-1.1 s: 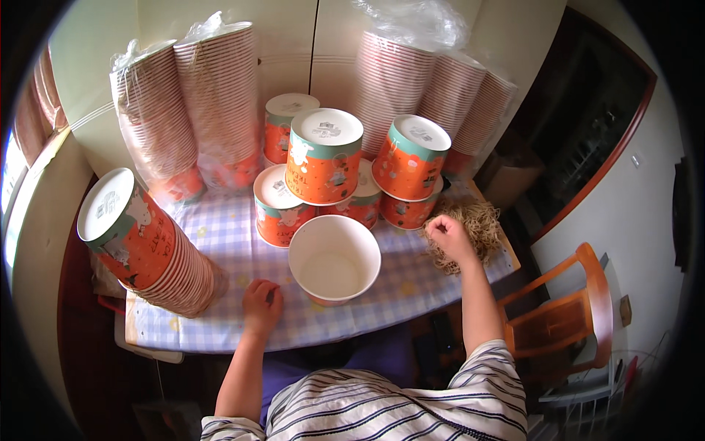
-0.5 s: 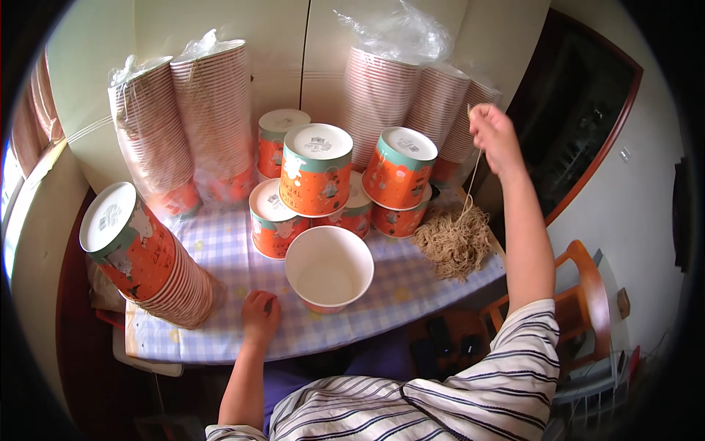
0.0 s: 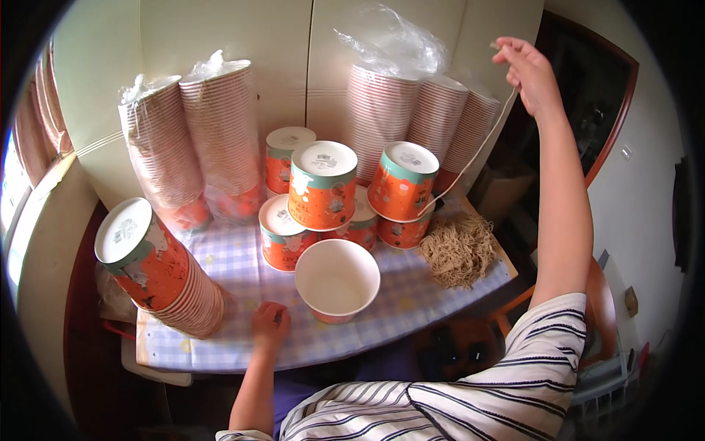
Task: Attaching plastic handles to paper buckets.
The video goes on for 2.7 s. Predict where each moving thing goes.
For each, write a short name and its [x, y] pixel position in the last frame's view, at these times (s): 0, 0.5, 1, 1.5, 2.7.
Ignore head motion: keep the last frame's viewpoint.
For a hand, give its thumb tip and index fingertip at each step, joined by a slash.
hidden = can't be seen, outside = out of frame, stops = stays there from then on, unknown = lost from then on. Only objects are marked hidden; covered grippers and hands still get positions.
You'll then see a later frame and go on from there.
thin beige cord handle: [476, 158] [380, 307] [344, 353] [350, 353] hidden
left hand: [283, 312]/[283, 310] [294, 325]/[295, 322] [333, 338]/[348, 358] [336, 352]/[345, 360] [340, 361]/[340, 357]
right hand: [502, 50]/[493, 45] [390, 306]/[380, 296] [355, 358]/[345, 348] [352, 361]/[343, 350] [347, 357]/[348, 351]

